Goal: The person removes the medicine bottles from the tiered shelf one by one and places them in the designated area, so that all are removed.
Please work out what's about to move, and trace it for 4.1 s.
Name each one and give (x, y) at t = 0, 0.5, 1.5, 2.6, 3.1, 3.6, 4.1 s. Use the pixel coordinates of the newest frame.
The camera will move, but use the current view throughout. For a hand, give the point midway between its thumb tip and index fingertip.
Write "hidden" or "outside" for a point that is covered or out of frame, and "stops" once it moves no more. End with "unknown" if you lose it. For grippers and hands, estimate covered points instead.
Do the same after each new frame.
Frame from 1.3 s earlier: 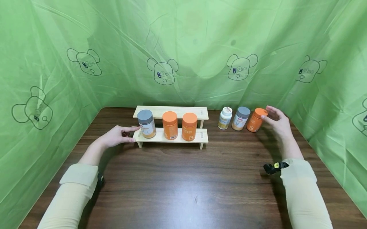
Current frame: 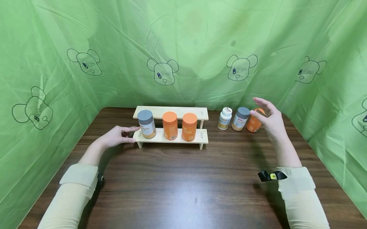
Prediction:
right hand: (254, 105) (243, 105) (210, 115) (189, 120) (187, 121) (188, 120) (191, 120)

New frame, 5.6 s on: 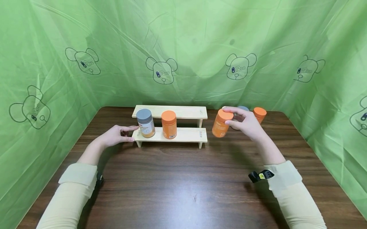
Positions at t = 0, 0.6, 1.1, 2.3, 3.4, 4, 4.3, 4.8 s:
orange medicine bottle: (222, 123) (227, 127) (226, 130) stops
right hand: (225, 116) (230, 120) (228, 123) (231, 120) (214, 112) (189, 111) (179, 111) (168, 114)

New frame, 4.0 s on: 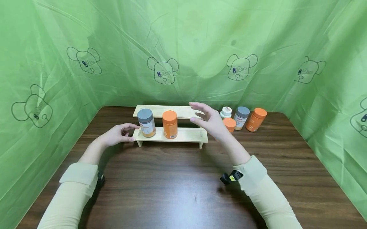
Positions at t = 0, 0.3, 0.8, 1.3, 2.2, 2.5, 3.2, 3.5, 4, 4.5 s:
orange medicine bottle with barcode: (170, 125) (170, 125) (170, 125) (170, 125) (170, 125) (171, 124) (179, 120) (184, 119) (192, 117) (205, 114)
right hand: (190, 111) (180, 111) (170, 114) (166, 117) (166, 118) (167, 115) (176, 111) (181, 109) (190, 107) (205, 104)

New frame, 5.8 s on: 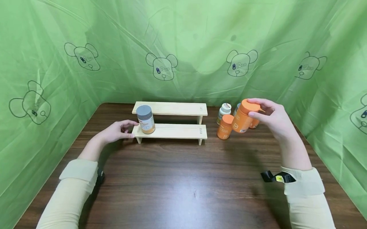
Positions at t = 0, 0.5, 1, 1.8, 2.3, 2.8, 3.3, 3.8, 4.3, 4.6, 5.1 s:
orange medicine bottle with barcode: (245, 116) (250, 122) (247, 126) (244, 129) stops
right hand: (249, 107) (254, 113) (251, 118) (247, 122) (247, 122) (250, 118) (252, 111) (244, 105) (232, 101) (224, 98) (205, 98)

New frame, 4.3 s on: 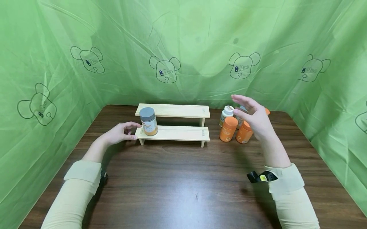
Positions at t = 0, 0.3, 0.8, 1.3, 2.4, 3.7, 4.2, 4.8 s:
gray-capped medicine bottle: (149, 122) (149, 122) (149, 122) (149, 122) (149, 122) (149, 122) (149, 122) (157, 117)
right hand: (234, 103) (227, 100) (207, 100) (184, 103) (146, 107) (142, 114) (142, 115) (152, 108)

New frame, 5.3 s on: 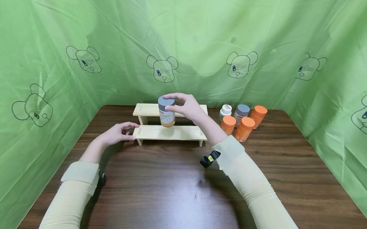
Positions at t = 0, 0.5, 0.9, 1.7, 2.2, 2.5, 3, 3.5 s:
gray-capped medicine bottle: (167, 111) (178, 108) (187, 104) (219, 103) (241, 104) (252, 104) (266, 108) (273, 115)
right hand: (163, 102) (175, 97) (187, 94) (222, 91) (247, 93) (260, 94) (275, 99) (282, 108)

